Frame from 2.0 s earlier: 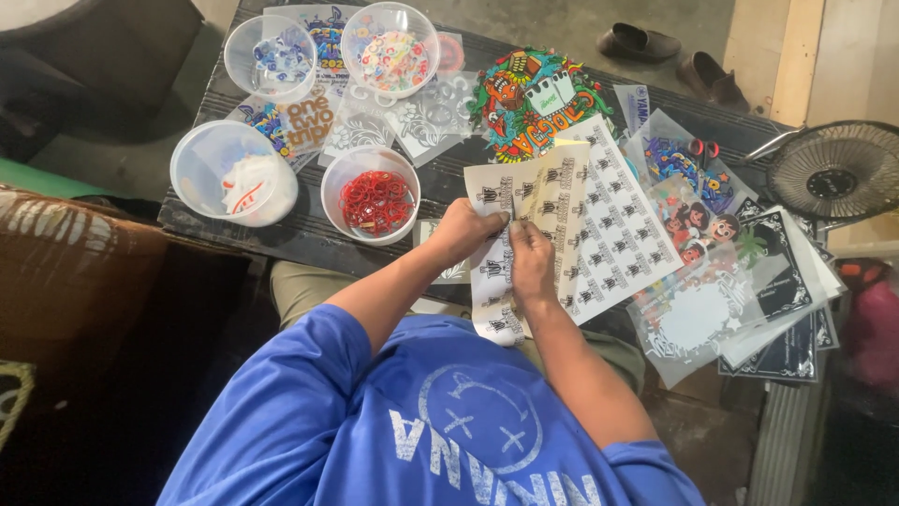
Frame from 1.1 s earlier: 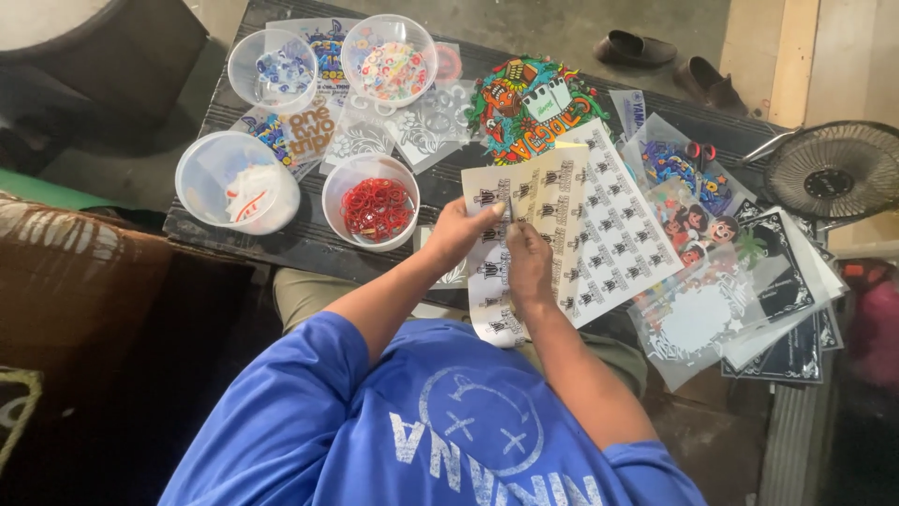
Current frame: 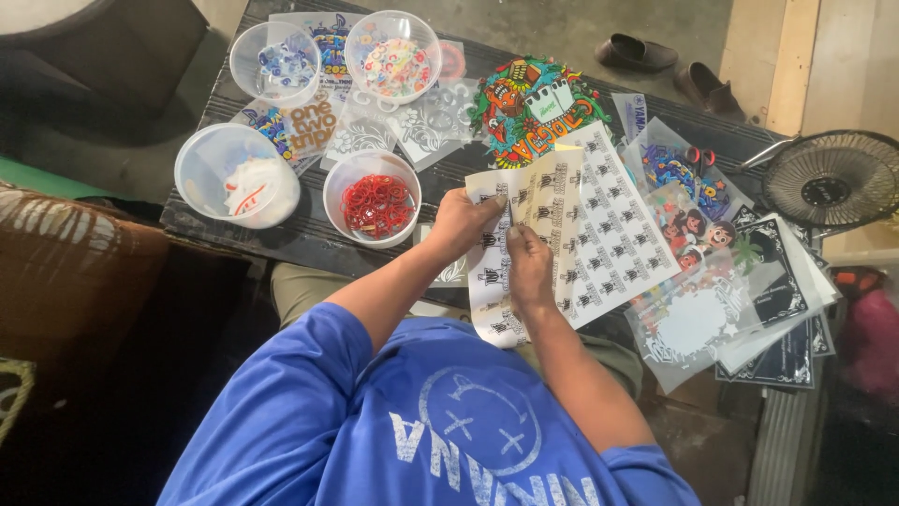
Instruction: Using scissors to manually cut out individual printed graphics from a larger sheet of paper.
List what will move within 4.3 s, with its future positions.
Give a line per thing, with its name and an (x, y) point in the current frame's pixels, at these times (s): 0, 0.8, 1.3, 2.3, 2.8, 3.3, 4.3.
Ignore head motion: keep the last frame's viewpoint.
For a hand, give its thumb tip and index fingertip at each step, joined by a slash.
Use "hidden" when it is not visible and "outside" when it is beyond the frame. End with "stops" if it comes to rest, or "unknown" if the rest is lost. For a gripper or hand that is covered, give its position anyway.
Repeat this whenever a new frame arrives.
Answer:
right hand: (512, 225)/(499, 248) (513, 222)/(498, 243) (512, 221)/(495, 238) (513, 216)/(495, 233) (512, 216)/(493, 231) (513, 213)/(496, 228) (514, 211)/(497, 221)

